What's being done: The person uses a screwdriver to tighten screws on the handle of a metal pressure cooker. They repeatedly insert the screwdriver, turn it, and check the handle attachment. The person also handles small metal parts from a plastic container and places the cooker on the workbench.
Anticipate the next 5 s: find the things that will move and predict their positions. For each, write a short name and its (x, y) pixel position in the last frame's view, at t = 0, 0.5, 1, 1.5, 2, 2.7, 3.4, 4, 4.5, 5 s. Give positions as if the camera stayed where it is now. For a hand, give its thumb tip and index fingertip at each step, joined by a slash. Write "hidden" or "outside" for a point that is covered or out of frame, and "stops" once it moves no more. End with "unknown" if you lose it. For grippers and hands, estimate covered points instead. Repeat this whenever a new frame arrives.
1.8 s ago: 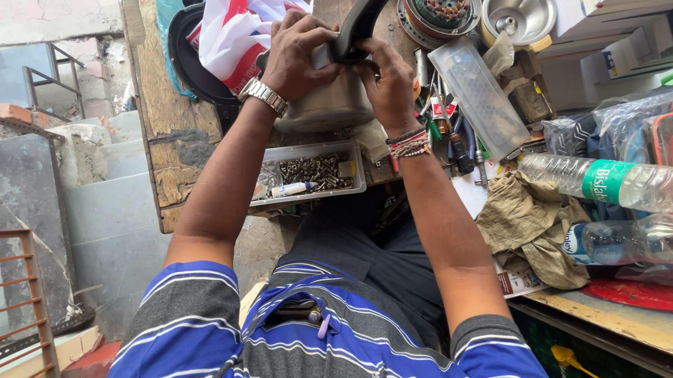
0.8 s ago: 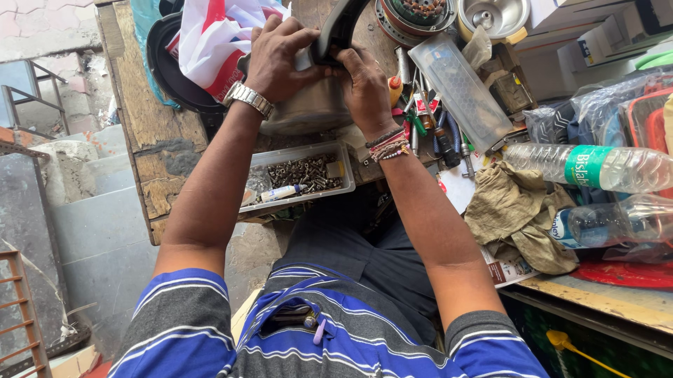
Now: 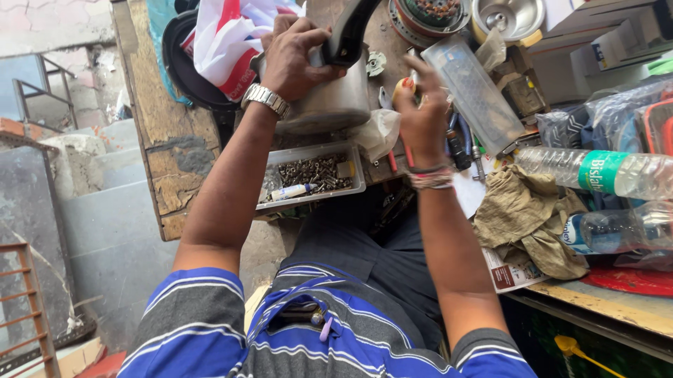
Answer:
black cooker handle: (352, 27) (352, 37) (345, 45) (353, 37) (360, 31) (358, 31) (360, 31) (359, 30) (358, 31) (342, 45)
black-handled screwdriver: (455, 145) (455, 145) (451, 131) (505, 75) (452, 24) (437, 11) (423, 8) (418, 1) (414, 13) (432, 70)
left hand: (346, 73)/(332, 38) (349, 72)/(337, 38) (341, 72)/(328, 43) (346, 74)/(336, 44) (347, 80)/(338, 47) (347, 81)/(338, 46) (347, 79)/(336, 47) (346, 79)/(339, 44) (347, 76)/(338, 45) (343, 70)/(325, 53)
right hand: (405, 89)/(405, 62) (479, 143)/(487, 132) (448, 151)/(461, 130) (505, 68)/(548, 43) (456, 34)/outside (454, 18)/outside (437, 6)/outside outside outside/(520, 17) (513, 52)/(517, 63)

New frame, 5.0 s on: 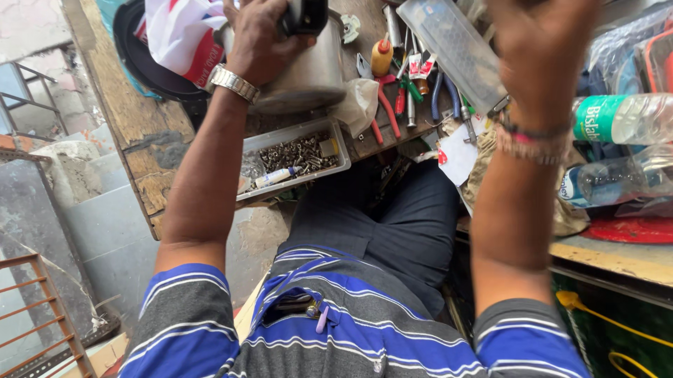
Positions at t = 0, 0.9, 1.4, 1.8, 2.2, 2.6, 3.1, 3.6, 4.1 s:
black cooker handle: (307, 13) (362, 117) (362, 127) (362, 137) (274, 169) (290, 156) stops
black-handled screwdriver: (400, 24) (432, 83) stops
small metal screw: hidden hidden hidden (376, 163) (398, 164) (388, 175) (458, 246) (466, 233) (452, 242)
left hand: (311, 41)/(289, 23) (336, 161)/(320, 143) (395, 165)/(401, 126) (359, 154)/(356, 142) (269, 174)/(240, 172) (273, 170)/(255, 160) (446, 242)/(452, 238) (453, 237)/(462, 230) (437, 245)/(446, 237)
right hand: outside/(491, 8) (420, 116)/(427, 85) (400, 143)/(382, 134) (388, 151)/(380, 138) (404, 164)/(405, 161) (390, 181)/(394, 171) (490, 281)/(529, 281) outside outside

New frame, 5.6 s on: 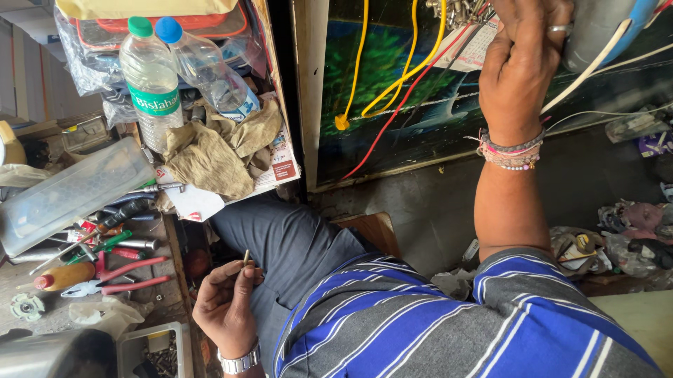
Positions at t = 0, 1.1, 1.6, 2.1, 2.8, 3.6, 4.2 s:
blue extension cord reel: (610, 29) (629, 22) (608, 24) (606, 25) (609, 26) (543, 10) (543, 10)
right hand: (509, 30)/outside (518, 28)/outside (486, 33)/outside (482, 26)/outside (512, 45)/(543, 16) (440, 47)/(452, 26) (455, 22)/(444, 8)

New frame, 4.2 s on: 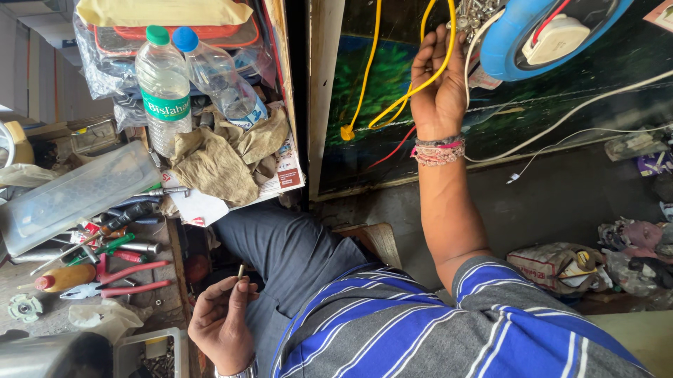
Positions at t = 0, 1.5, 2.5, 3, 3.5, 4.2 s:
small metal screw: (241, 271) (195, 290) hidden hidden hidden hidden
small metal screw: hidden (193, 280) (169, 328) (189, 306) (165, 318) (81, 377)
left hand: (239, 285)/(234, 277) (197, 306)/(192, 298) (181, 340)/(164, 335) outside outside outside
right hand: (463, 41)/(452, 28) (203, 280)/(194, 267) (177, 323)/(154, 332) (191, 303)/(180, 300) (169, 312)/(158, 306) (87, 367)/(78, 363)

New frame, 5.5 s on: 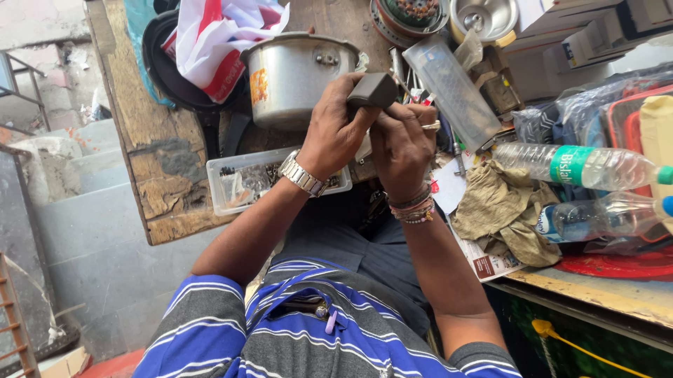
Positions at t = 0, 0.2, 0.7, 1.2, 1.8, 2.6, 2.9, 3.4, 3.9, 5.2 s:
black cooker handle: (372, 92) (372, 73) (350, 49) (364, 8) (339, 26) (326, 25) (309, 21) (343, 26) stops
black-handled screwdriver: (444, 131) (444, 131) (444, 131) (444, 131) (444, 131) (444, 131) (426, 116) (475, 41) (425, 8) outside
left hand: (379, 101)/(367, 75) (375, 86)/(363, 63) (357, 63)/(350, 69) (332, 96)/(312, 30) (316, 90)/(315, 39) (316, 76)/(308, 51) (304, 76)/(295, 53) (325, 80)/(316, 55) stops
right hand: (372, 119)/(375, 110) (369, 101)/(373, 93) (362, 103)/(356, 94) (346, 63)/(348, 47) (329, 73)/(329, 58) (355, 73)/(358, 54) (424, 133)/(433, 111) (469, 47)/(516, 9) (415, 21)/outside outside

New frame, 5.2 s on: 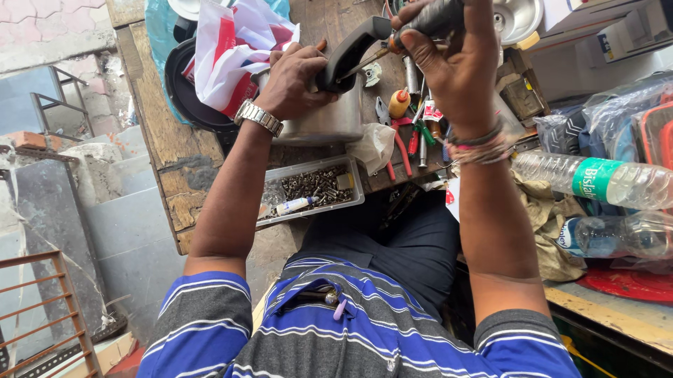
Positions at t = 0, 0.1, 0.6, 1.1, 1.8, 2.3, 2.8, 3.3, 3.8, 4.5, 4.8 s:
black cooker handle: (352, 49) (346, 48) (339, 47) (346, 49) (345, 50) (345, 49) (347, 50) (347, 48) (344, 48) (339, 47) (334, 47)
black-handled screwdriver: (410, 31) (406, 43) (399, 38) (385, 47) (391, 44) (397, 43) (399, 43) (399, 42) (395, 44) (372, 54) (370, 48)
right hand: (405, 37)/outside (392, 45)/outside (376, 34)/outside (393, 37)/(403, 23) (402, 42)/(403, 27) (412, 38)/(414, 27) (421, 39)/(420, 24) (421, 37)/(420, 24) (419, 44)/(416, 28) (377, 38)/(401, 29) (371, 42)/(390, 15)

